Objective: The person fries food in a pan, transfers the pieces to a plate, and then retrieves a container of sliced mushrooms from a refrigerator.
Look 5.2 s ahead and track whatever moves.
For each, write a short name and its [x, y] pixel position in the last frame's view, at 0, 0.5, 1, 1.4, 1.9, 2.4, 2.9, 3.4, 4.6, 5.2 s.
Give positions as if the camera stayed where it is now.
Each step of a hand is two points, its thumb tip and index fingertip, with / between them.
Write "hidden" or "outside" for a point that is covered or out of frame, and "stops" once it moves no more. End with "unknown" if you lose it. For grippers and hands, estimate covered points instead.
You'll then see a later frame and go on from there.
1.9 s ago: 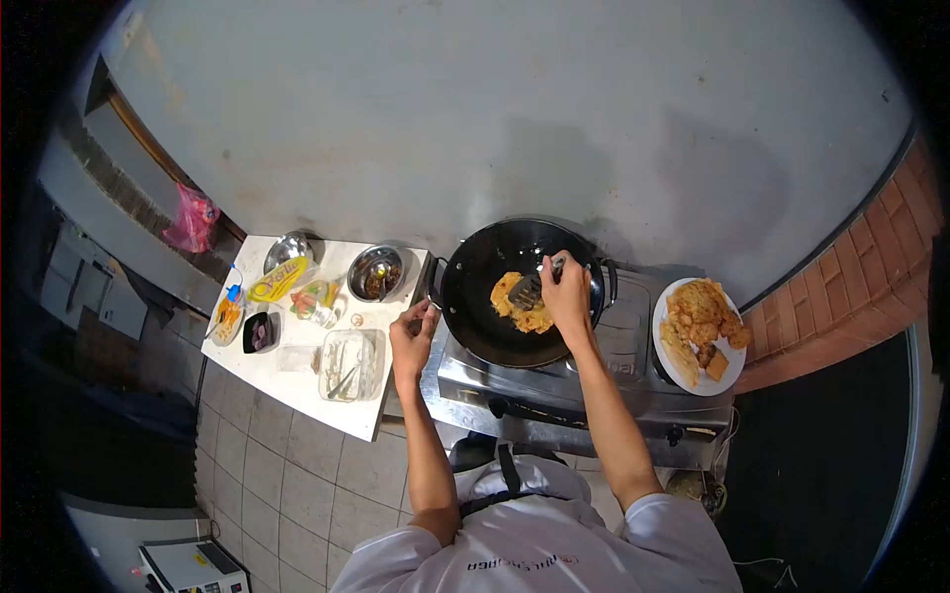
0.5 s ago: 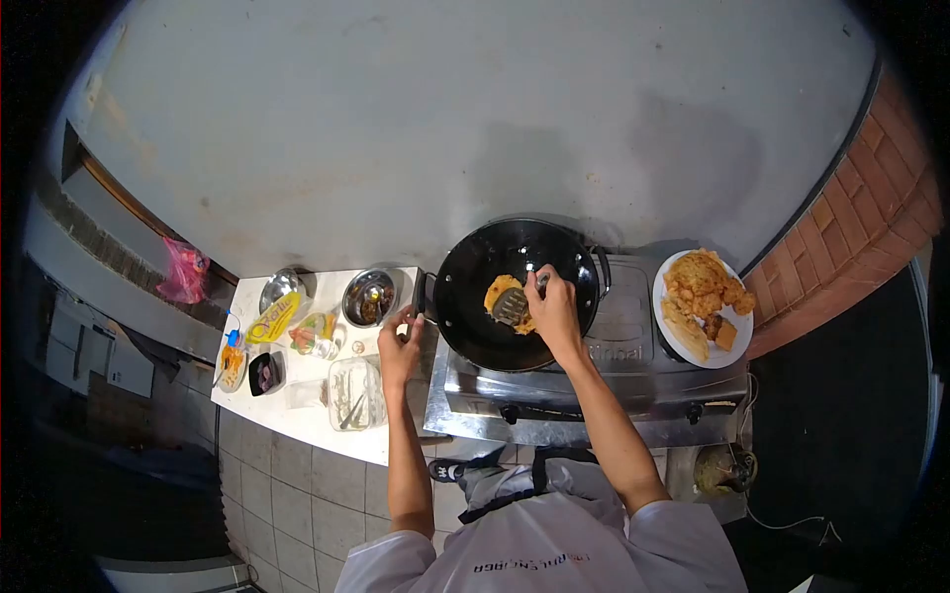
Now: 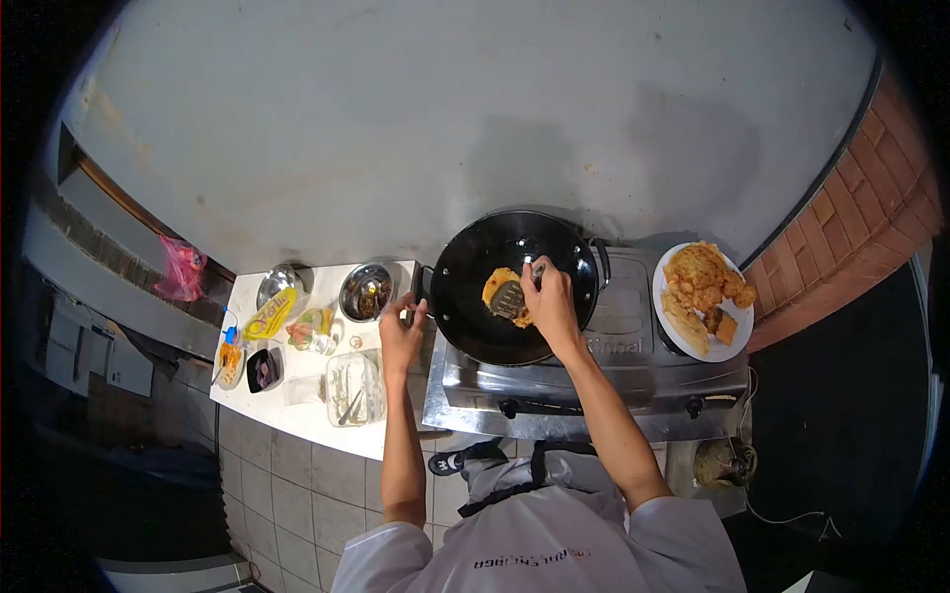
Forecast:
slotted metal spatula: [517, 292] [535, 288] [531, 297] [521, 297] [515, 289] [515, 286] [519, 289] stops
right hand: [526, 268]/[533, 275] [554, 270]/[562, 281] [537, 258]/[549, 267] [536, 262]/[543, 272] [530, 254]/[538, 269] [543, 256]/[546, 266] [543, 272]/[553, 287] [536, 273]/[549, 285] [542, 272]/[550, 293] [537, 278]/[544, 298]

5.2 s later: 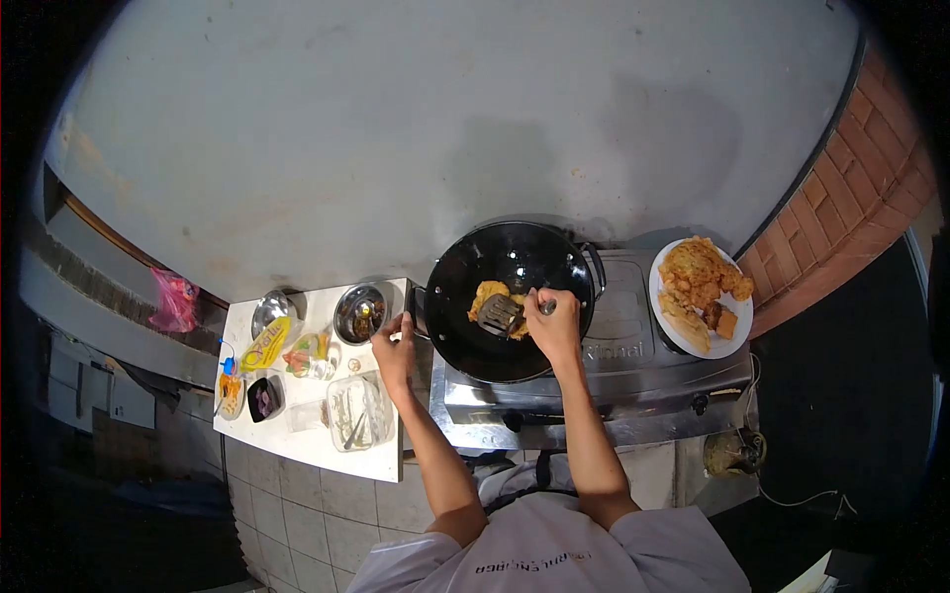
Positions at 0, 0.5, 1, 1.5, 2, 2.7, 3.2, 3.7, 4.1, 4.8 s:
slotted metal spatula: [514, 311] [499, 310] [507, 302] [509, 305] [526, 300] [515, 309] [515, 308] [537, 301] [519, 305] [534, 294]
right hand: [531, 293]/[540, 311] [521, 289]/[519, 308] [529, 292]/[529, 309] [534, 295]/[532, 311] [553, 290]/[546, 307] [547, 294]/[543, 311] [546, 290]/[542, 309] [564, 288]/[562, 303] [541, 290]/[541, 304] [552, 280]/[556, 290]

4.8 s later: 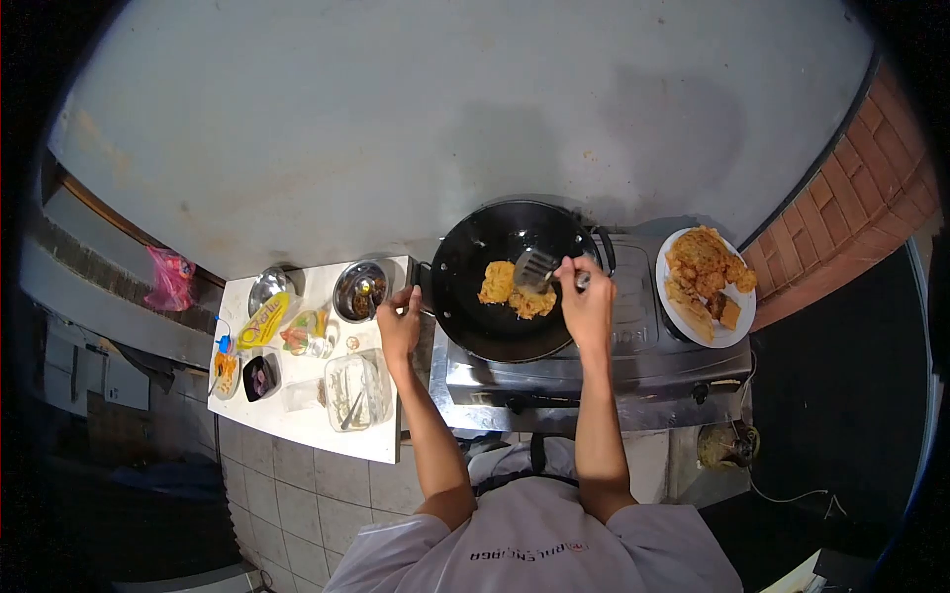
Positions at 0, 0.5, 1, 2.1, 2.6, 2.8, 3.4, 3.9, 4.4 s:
slotted metal spatula: [546, 273] [556, 267] [553, 294] [530, 284] [516, 283] [513, 282] [513, 285] [521, 302] [555, 295]
golden fritter: [531, 299] [531, 299] [511, 312] [495, 297] [499, 309] [498, 309] [494, 312] [509, 328] [511, 309]
left hand: [415, 287]/[409, 288] [420, 290]/[409, 289] [408, 294]/[399, 292] [405, 298]/[394, 294] [407, 299]/[396, 295] [407, 299]/[399, 296] [407, 302]/[398, 301] [402, 304]/[393, 300] [406, 310]/[396, 306]
right hand: [566, 259]/[568, 269] [559, 273]/[568, 275] [575, 262]/[580, 280] [568, 265]/[561, 285] [537, 282]/[536, 289] [530, 286]/[531, 291] [531, 292]/[534, 297] [538, 294]/[544, 304] [580, 281]/[587, 296]

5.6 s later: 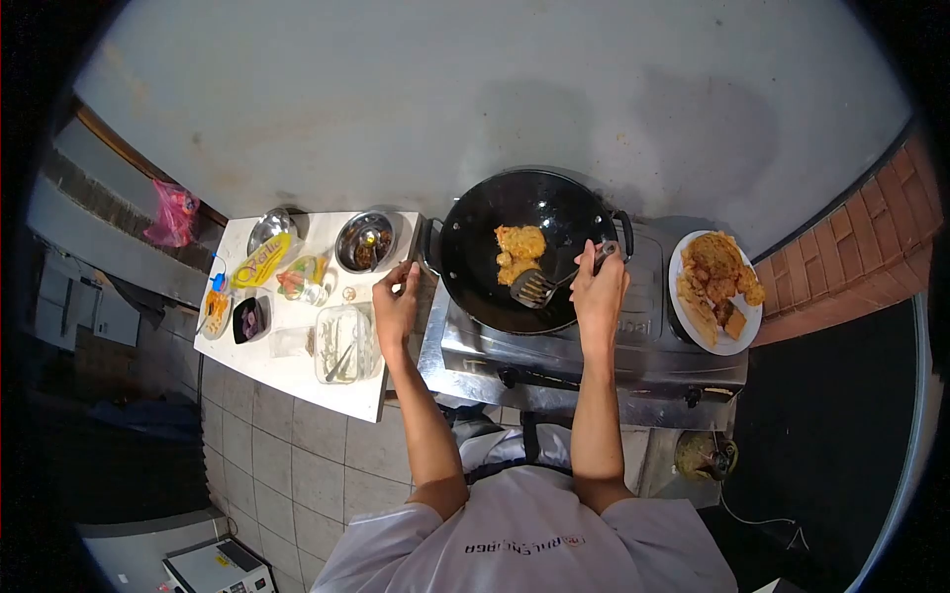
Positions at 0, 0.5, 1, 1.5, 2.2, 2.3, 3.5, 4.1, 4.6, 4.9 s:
slotted metal spatula: [549, 285] [560, 273] [570, 246] [551, 243] [534, 244] [533, 245] [561, 268] [558, 257] [513, 248] [543, 240]
golden fritter: [521, 242] [521, 242] [521, 242] [521, 242] [485, 253] [484, 254] [508, 268] [508, 268] [485, 261] [498, 263]
left hand: [417, 265]/[408, 261] [425, 261]/[417, 258] [426, 270]/[415, 268] [413, 287]/[401, 284] [401, 280]/[393, 276] [401, 281]/[393, 278] [405, 301]/[396, 295] [403, 291]/[393, 280] [404, 283]/[396, 273] [395, 291]/[385, 282]
right hand: [589, 246]/[590, 260] [592, 243]/[594, 255] [576, 242]/[582, 245] [564, 235]/[565, 241] [554, 237]/[552, 247] [551, 241]/[550, 249] [575, 252]/[581, 261] [570, 243]/[575, 253] [523, 253]/[528, 258] [557, 243]/[560, 246]

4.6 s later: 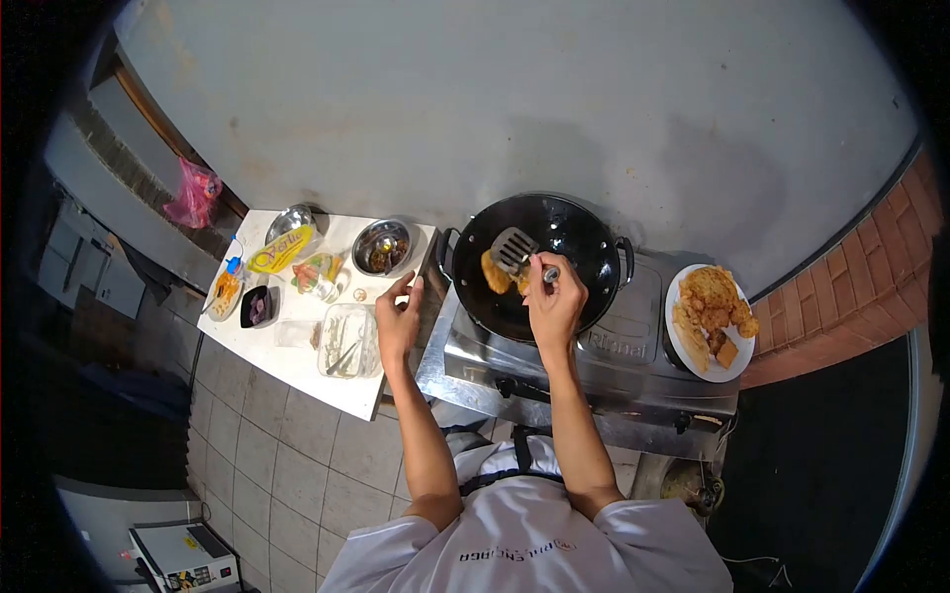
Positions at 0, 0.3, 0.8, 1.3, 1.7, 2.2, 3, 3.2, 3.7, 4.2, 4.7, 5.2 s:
slotted metal spatula: [524, 256] [552, 253] [533, 287] [545, 287] [525, 284] [518, 297] [572, 277] [569, 263] [550, 286] [550, 274] [559, 282] [555, 281]
golden fritter: [525, 280] [525, 280] [525, 280] [525, 280] [525, 280] [525, 280] [525, 280] [525, 280] [527, 270] [526, 249] [540, 259] [534, 255]
left hand: [420, 281]/[413, 272] [411, 288]/[402, 279] [423, 297]/[414, 290] [423, 263]/[420, 258] [430, 252]/[427, 245] [432, 252]/[434, 246] [417, 245]/[421, 240] [416, 245]/[419, 239] [412, 243]/[416, 237] [423, 244]/[426, 236] [418, 246]/[422, 239] [415, 242]/[416, 233]
right hand: [532, 262]/[536, 267] [564, 257]/[566, 260] [566, 265]/[562, 277] [578, 269]/[576, 282] [568, 276]/[560, 287] [560, 298]/[558, 306] [570, 282]/[580, 283] [564, 262]/[579, 268] [587, 258]/[588, 271] [598, 264]/[591, 272] [605, 273]/[598, 280] [603, 287]/[594, 289]

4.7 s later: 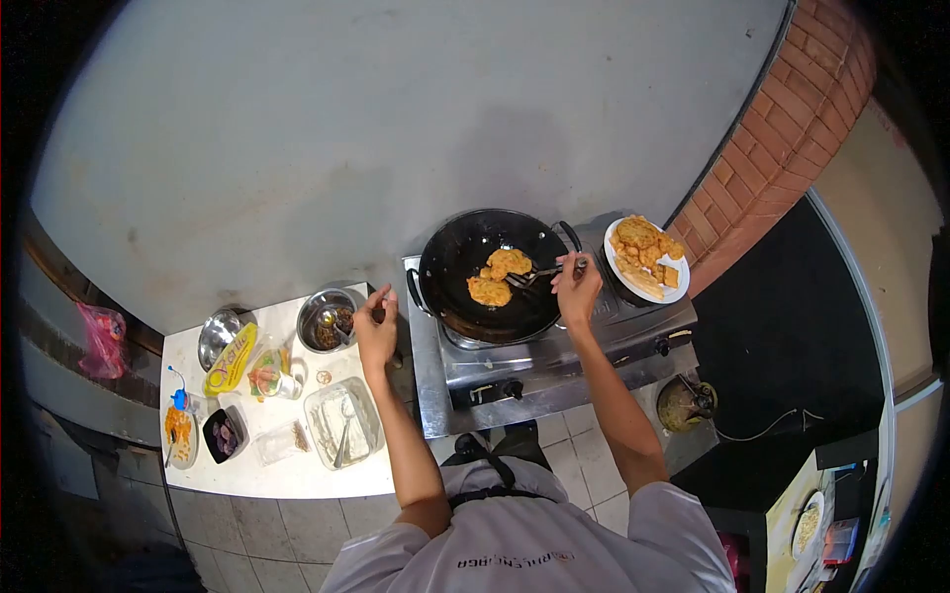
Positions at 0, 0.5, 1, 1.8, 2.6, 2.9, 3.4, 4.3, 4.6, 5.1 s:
slotted metal spatula: [534, 276] [533, 275] [516, 308] [512, 311] [513, 316] [512, 317] [513, 315] [514, 305] stops
golden fritter: [509, 264] [505, 261] [478, 298] stops
right hand: [571, 251]/[565, 261] [577, 263]/[567, 269] [560, 318]/[552, 318] [552, 340]/[545, 338] [548, 349]/[543, 346] [548, 350]/[544, 348] [551, 343]/[545, 344] [556, 306]/[547, 309] [553, 301]/[545, 305] [553, 298]/[545, 299]

